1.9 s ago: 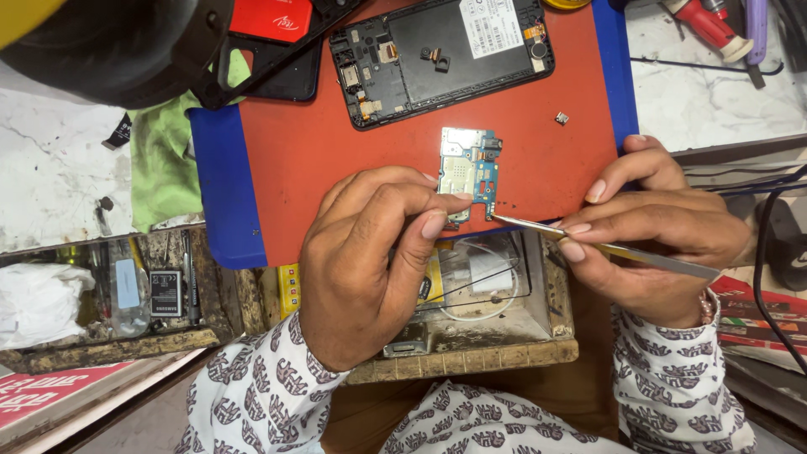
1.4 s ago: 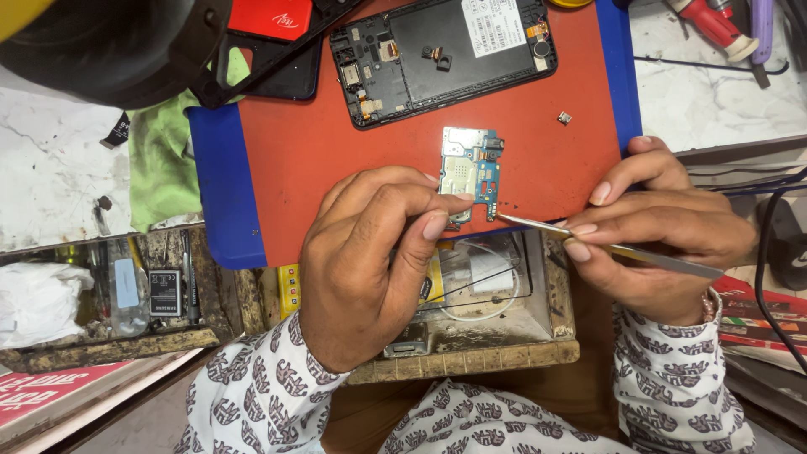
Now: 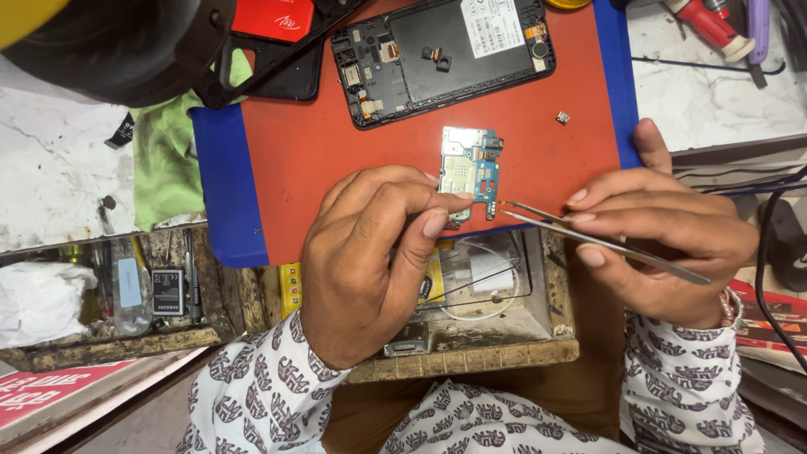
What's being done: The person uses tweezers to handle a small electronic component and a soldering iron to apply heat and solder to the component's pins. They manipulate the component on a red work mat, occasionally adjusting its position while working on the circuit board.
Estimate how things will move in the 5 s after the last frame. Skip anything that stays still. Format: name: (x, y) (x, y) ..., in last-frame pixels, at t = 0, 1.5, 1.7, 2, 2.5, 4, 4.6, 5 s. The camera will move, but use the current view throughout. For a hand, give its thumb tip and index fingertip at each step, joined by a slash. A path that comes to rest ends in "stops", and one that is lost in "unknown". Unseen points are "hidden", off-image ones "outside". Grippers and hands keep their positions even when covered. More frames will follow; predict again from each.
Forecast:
metal tweezers: (605, 243) (609, 251) (629, 257) (608, 268) (606, 260) (672, 229) (644, 230) (641, 230)
small silver connector: (490, 211) (490, 211) (490, 211) (490, 211) (491, 213) (545, 168) stops
left hand: (444, 211)/(449, 200) (447, 215)/(457, 200) (445, 214)/(455, 199) (443, 216)/(454, 200) (445, 216)/(452, 201) (525, 159)/(539, 160) (508, 199)/(522, 190) (517, 198)/(519, 191)
right hand: (582, 236)/(588, 221) (581, 245)/(591, 232) (603, 261)/(604, 225) (569, 268)/(585, 241) (574, 238)/(570, 244) (642, 205)/(666, 197) (607, 205)/(648, 211) (606, 205)/(647, 211)

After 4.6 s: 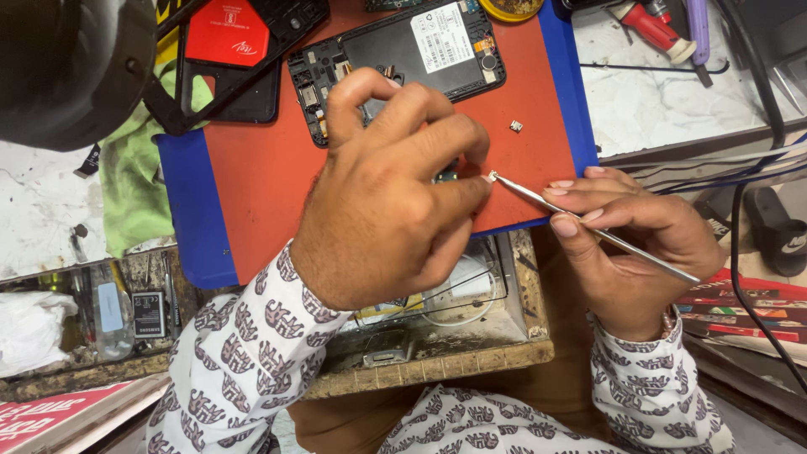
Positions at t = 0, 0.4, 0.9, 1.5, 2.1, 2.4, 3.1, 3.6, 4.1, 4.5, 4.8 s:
metal tweezers: (596, 230) (594, 230) (595, 230) (584, 238) (639, 168) (653, 274) (379, 337) (359, 277) (455, 255) (449, 206) (431, 116)
small silver connector: (492, 177) (492, 176) (494, 176) (497, 174) (489, 198) (498, 210) hidden hidden hidden hidden hidden
left hand: (463, 207)/(475, 198) (470, 206)/(472, 199) (469, 207)/(477, 199) (471, 203)/(475, 193) (471, 227)/(479, 219) (453, 264)/(490, 217) (371, 310)/(376, 279) (356, 274)/(374, 235) (470, 265)/(519, 216) (541, 250)/(546, 169) (514, 181)/(458, 138)
right hand: (562, 207)/(599, 211) (561, 208)/(598, 212) (562, 208)/(597, 212) (551, 216)/(583, 227) (614, 139)/(619, 130) (590, 226)/(682, 211) (499, 365)/(486, 305) unknown

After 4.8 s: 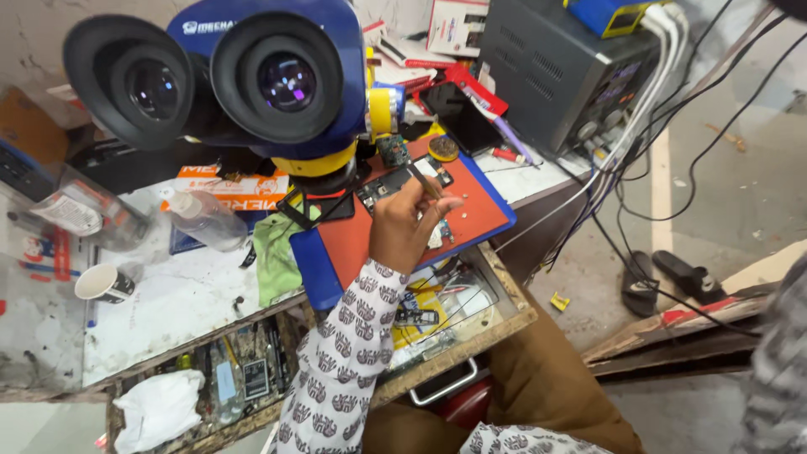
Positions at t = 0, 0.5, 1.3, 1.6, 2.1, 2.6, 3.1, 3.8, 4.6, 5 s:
metal tweezers: (427, 189) (390, 189) (386, 241) (397, 232) (435, 244) (443, 255) (401, 233) (416, 239) stops
purple soldering iron: hidden (570, 204) (540, 177) (491, 146) (450, 145) (486, 172) (538, 228) (539, 247) (528, 246) (529, 246)
round yellow flux tin: (443, 148) (443, 148) (443, 148) (443, 148) (436, 163) (464, 198) (471, 208) stops
left hand: (458, 201)/(437, 195) (431, 214)/(425, 201) (433, 243)/(429, 232) (443, 244)/(433, 232) (463, 259)/(452, 247) (457, 265)/(450, 244) (435, 237)/(437, 229) (439, 239)/(444, 227) (425, 244)/(440, 235) (428, 239)/(441, 233)
right hand: (781, 205)/(767, 195) (568, 207)/(562, 192) (513, 168)/(516, 161) (476, 167)/(473, 143) (445, 181)/(431, 145) (464, 213)/(471, 172) (529, 229)/(533, 220) (520, 242)/(526, 236) (509, 240)/(516, 238) (508, 242)/(515, 239)

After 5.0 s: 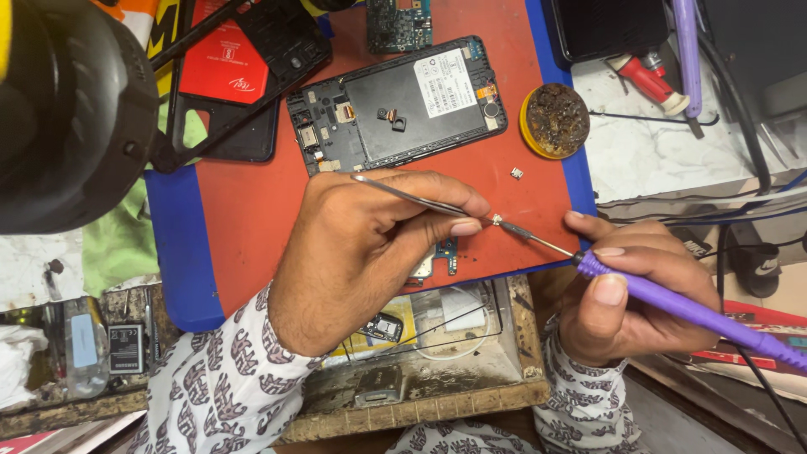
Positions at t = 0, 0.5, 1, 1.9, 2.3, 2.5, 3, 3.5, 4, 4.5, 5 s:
purple soldering iron: (651, 291) (654, 293) (656, 290) (655, 289) (654, 291) (654, 290) (656, 298) (604, 315) (605, 311) (604, 310) (640, 296)
left hand: (441, 214)/(474, 207) (455, 219)/(474, 212) (454, 220)/(473, 216) (454, 220)/(473, 212) (456, 223)/(474, 216) (456, 221)/(474, 214) (462, 222)/(477, 215) (456, 230)/(468, 214) stops
right hand: (612, 270)/(621, 247) (615, 270)/(623, 251) (617, 267)/(625, 248) (614, 269)/(622, 247) (615, 271)/(623, 249) (615, 269)/(622, 247) (625, 282)/(639, 261) (562, 299)/(577, 277) (563, 297)/(578, 274) (561, 294)/(576, 273) (621, 280)/(635, 267)

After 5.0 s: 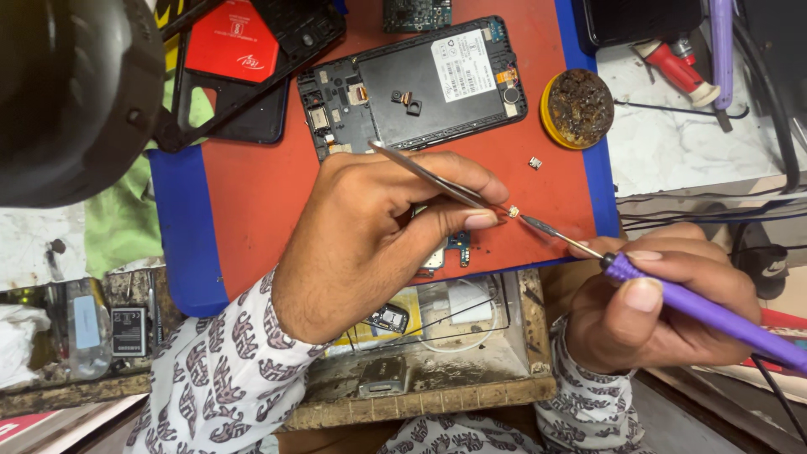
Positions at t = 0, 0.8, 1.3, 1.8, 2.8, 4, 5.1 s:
purple soldering iron: (666, 293) (668, 289) (670, 290) (670, 291) (668, 288) (671, 292) (625, 303)
right hand: (649, 275)/(660, 261) (638, 268)/(645, 255) (638, 270)/(646, 257) (639, 271)/(641, 258) (638, 271)/(642, 258) (644, 274)/(647, 259) (589, 286)/(593, 272)

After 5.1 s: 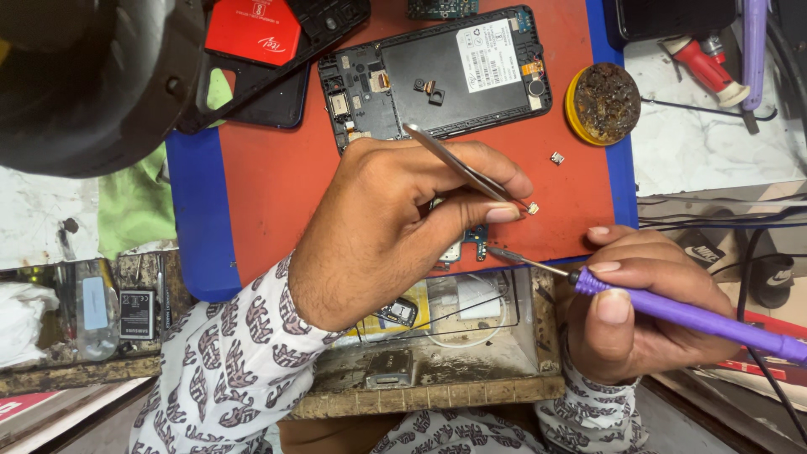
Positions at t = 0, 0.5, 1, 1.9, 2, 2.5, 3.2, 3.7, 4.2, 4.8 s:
purple soldering iron: (648, 303) (660, 300) (680, 291) stops
right hand: (612, 284)/(615, 270) (642, 291)/(642, 270) (668, 270)/(677, 253) (662, 271)/(670, 253) (663, 272)/(667, 254) (669, 268)/(673, 255) (668, 262)/(669, 255) (667, 261)/(668, 255) (667, 261)/(668, 254) (664, 268)/(665, 258)

